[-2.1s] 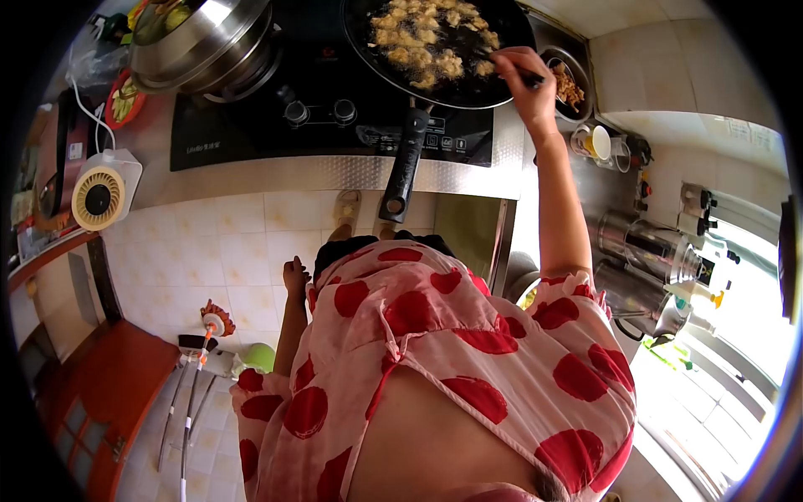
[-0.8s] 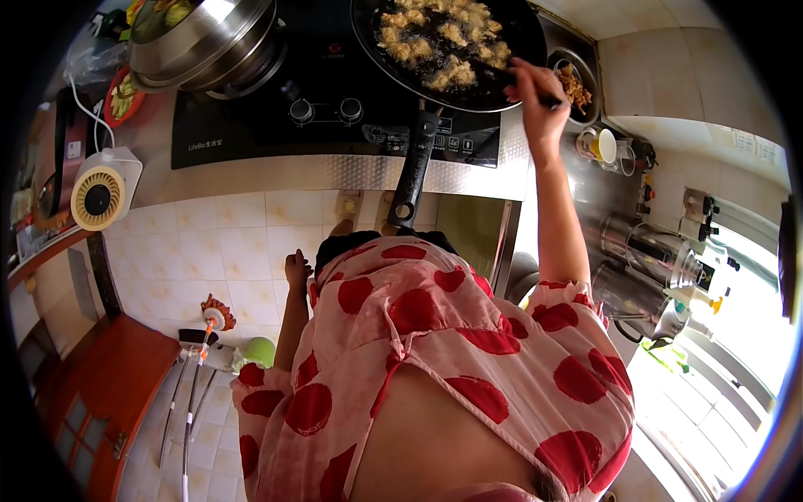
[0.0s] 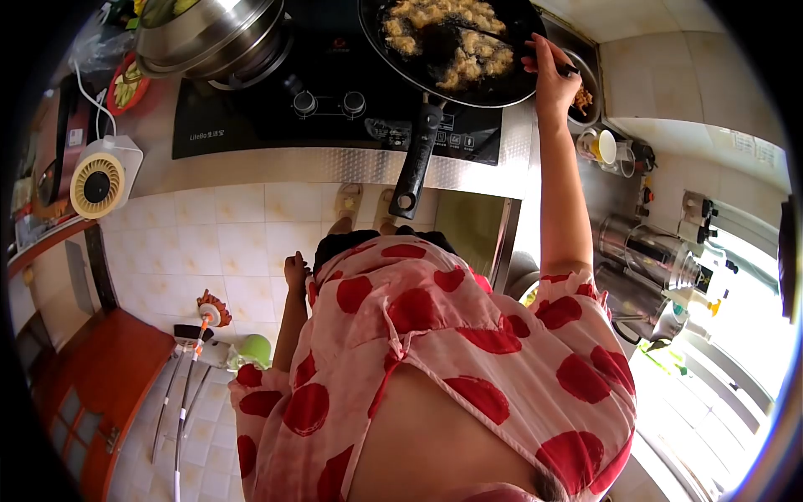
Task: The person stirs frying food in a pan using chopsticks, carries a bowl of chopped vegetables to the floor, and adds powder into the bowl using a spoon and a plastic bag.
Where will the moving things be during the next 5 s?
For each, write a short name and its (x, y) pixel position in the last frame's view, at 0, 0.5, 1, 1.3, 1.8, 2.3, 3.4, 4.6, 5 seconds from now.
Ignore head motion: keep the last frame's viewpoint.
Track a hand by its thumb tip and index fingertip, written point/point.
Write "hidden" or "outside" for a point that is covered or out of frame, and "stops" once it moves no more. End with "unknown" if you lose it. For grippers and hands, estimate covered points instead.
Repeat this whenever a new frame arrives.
black chopsticks: (517, 44) (491, 30) (498, 31) (529, 52) (534, 104) (481, 55) (573, 102) (530, 247) (395, 203)
steel bowl of chopped vegetables: (528, 291) (528, 291) (528, 291) (528, 291) (528, 291) (528, 291) (528, 291) (489, 183) (329, 186)
battered fried food pieces: (448, 40) (454, 42) (450, 41) (459, 39) (467, 42) (455, 35) (470, 25) stops
left hand: (298, 249)/(300, 258) (298, 248)/(301, 256) (297, 248)/(300, 257) (298, 243)/(300, 252) (298, 239)/(301, 248) (298, 244)/(299, 252) (291, 229)/(292, 238) (406, 197)/(409, 201) (308, 222)/(315, 225)
right hand: (539, 43)/(534, 38) (500, 30)/(501, 24) (526, 27)/(519, 21) (553, 50)/(546, 48) (549, 93)/(539, 89) (498, 58)/(497, 58) (581, 119)/(579, 115) (554, 249)/(541, 251) (408, 215)/(409, 210)

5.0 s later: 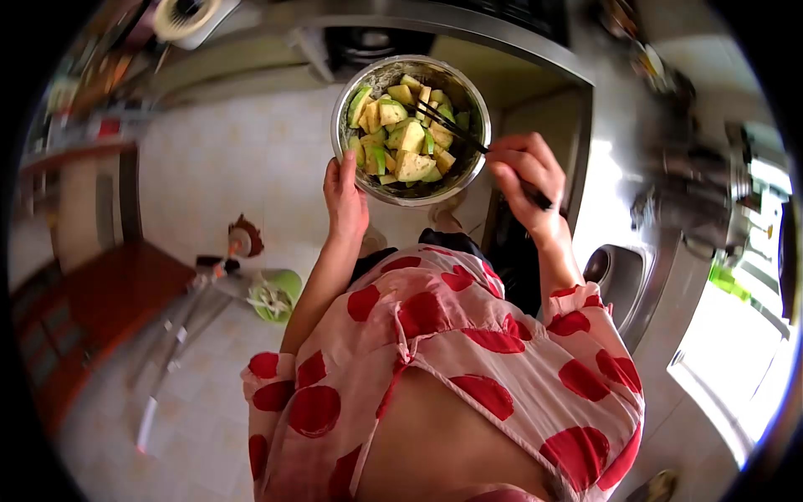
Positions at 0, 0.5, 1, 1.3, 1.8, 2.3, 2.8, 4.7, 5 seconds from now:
black chopsticks: (477, 146) (295, 155) (181, 94) (170, 62) (182, 64) (183, 66) (244, 51) (237, 51) (237, 51)
steel bowl of chopped vegetables: (410, 131) (211, 174) (110, 82) (132, 41) (173, 37) (177, 44) (241, 35) stops
metal-lined cabinet door: hidden hidden (139, 18) (139, 18) (148, 9) (123, 53) (139, 41) (132, 40) (132, 40)
left hand: (347, 152)/(354, 154) (258, 201)/(262, 190) (146, 137)/(152, 129) (150, 76)/(159, 75) (170, 12)/(173, 5) (131, 91)/(131, 84) (134, 71)/(134, 70) (124, 51)/(126, 41) outside
right hand: (493, 163)/(496, 158) (353, 179)/(327, 168) (197, 30)/(200, 36) (203, 24)/(214, 18) (220, 44)/(226, 43) (211, 51)/(217, 51) (270, 41)/(274, 41) (212, 6)/(214, 4) (222, 0)/outside

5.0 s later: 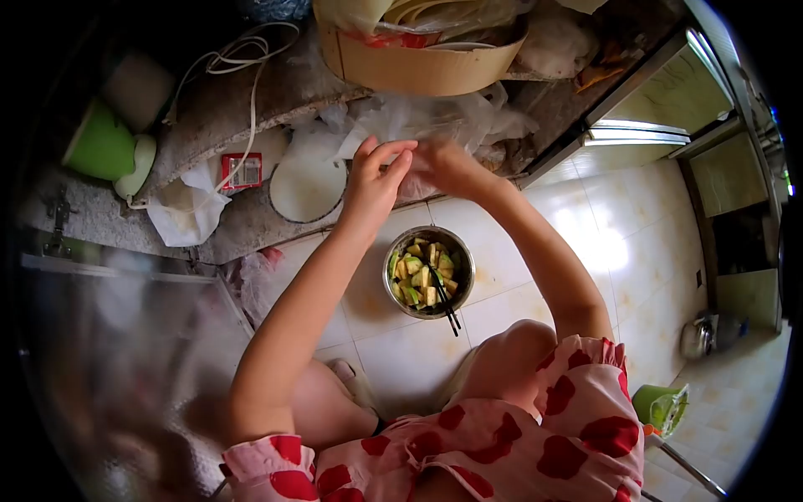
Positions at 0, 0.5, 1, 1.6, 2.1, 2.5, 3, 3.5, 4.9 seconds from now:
large plastic spoon: hidden hidden hidden hidden (441, 149) (458, 193) (451, 270) (447, 261) (180, 234)
clear plastic bag of powder: (433, 125) (427, 139) (427, 146) (423, 145) (422, 139) (432, 142) (433, 163) (434, 165) (428, 140)
white flour bag with red label: (194, 201) (194, 201) (194, 201) (194, 201) (194, 201) (194, 201) (194, 201) (194, 201) (170, 223)
left hand: (405, 155)/(405, 146) (418, 165)/(408, 148) (390, 151)/(394, 127) (378, 152)/(391, 112) (383, 157)/(392, 114) (381, 155)/(394, 115) (375, 159)/(380, 120) (378, 159)/(384, 118) (177, 241)/(184, 247)
right hand: (415, 172)/(411, 154) (435, 135)/(433, 134) (436, 139)/(433, 135) (414, 151)/(418, 154) (445, 154)/(444, 159) (495, 211)/(487, 212) (477, 275)/(469, 268) (487, 278)/(465, 263) (190, 240)/(191, 243)

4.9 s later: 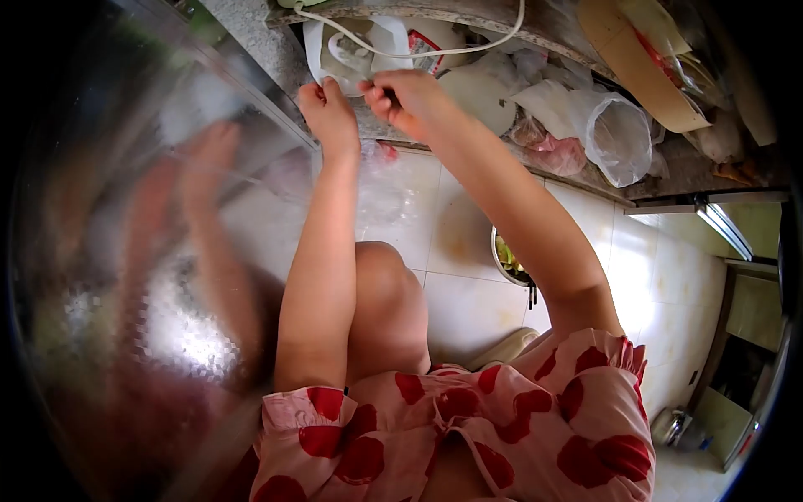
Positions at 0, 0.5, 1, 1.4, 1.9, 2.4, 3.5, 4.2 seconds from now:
large plastic spoon: (361, 70) hidden hidden hidden hidden hidden (505, 178) (557, 251)
white flour bag with red label: (355, 53) (342, 62) (348, 65) (346, 63) (346, 57) (352, 57) (360, 70) (360, 70)
left hand: (329, 80)/(331, 92) (323, 82)/(324, 89) (327, 80)/(329, 90) (331, 77)/(333, 89) (333, 76)/(330, 82) (333, 77)/(333, 86) (306, 79)/(302, 89) (313, 74)/(310, 78)
right hand: (373, 83)/(369, 87) (358, 46)/(354, 42) (377, 29)/(383, 34) (370, 36)/(371, 38) (368, 32)/(366, 29) (378, 30)/(376, 21) (560, 214)/(544, 193) (578, 287)/(573, 269)

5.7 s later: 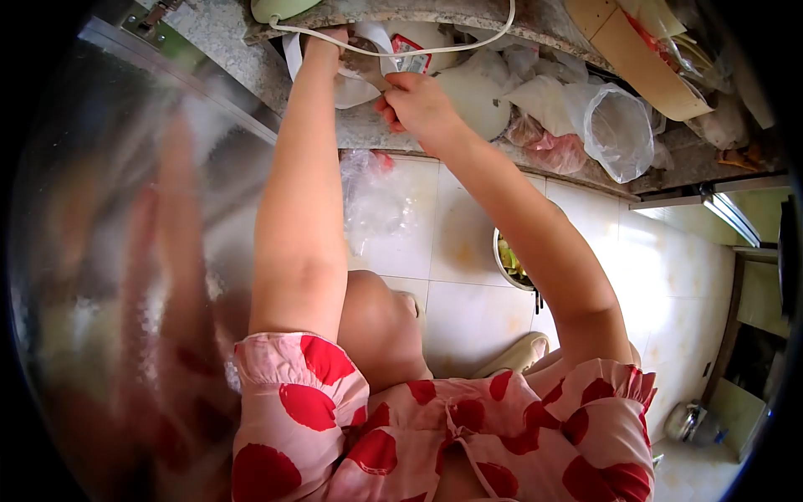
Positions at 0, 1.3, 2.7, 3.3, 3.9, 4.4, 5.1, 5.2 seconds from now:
large plastic spoon: (371, 78) hidden (384, 68) (516, 190) (580, 237) (435, 145) hidden hidden
white flour bag with red label: (351, 63) (332, 59) (362, 61) (363, 61) (345, 67) (331, 82) (343, 71) (343, 73)
left hand: (343, 18)/(334, 19) (384, 19)/(373, 18) (368, 24)/(360, 29) (348, 26)/(351, 25) (316, 28)/(326, 23) (309, 24)/(321, 18) (320, 18)/(336, 19) (319, 19)/(327, 19)
right hand: (388, 95)/(381, 80) (355, 35)/(361, 21) (402, 78)/(391, 67) (563, 226)/(543, 206) (598, 270)/(593, 251) (501, 175)/(476, 157) (361, 72)/(360, 59) (355, 66)/(354, 54)

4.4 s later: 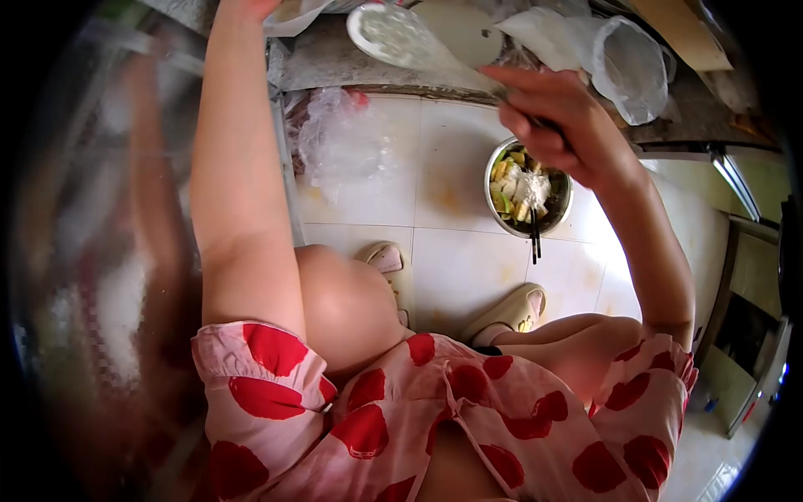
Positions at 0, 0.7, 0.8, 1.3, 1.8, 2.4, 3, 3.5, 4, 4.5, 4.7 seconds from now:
large plastic spoon: (429, 56) hidden hidden hidden hidden (331, 7) (573, 188) (575, 197) (571, 200) (547, 159) (423, 55)
white flour bag with red label: (291, 13) outside (305, 1) outside outside outside outside outside outside outside outside
right hand: (520, 93)/(482, 73) outside outside outside outside (391, 25)/(373, 18) (601, 221)/(591, 207) (597, 228)/(590, 212) (595, 230)/(587, 214) (606, 201)/(582, 182) (528, 91)/(487, 78)

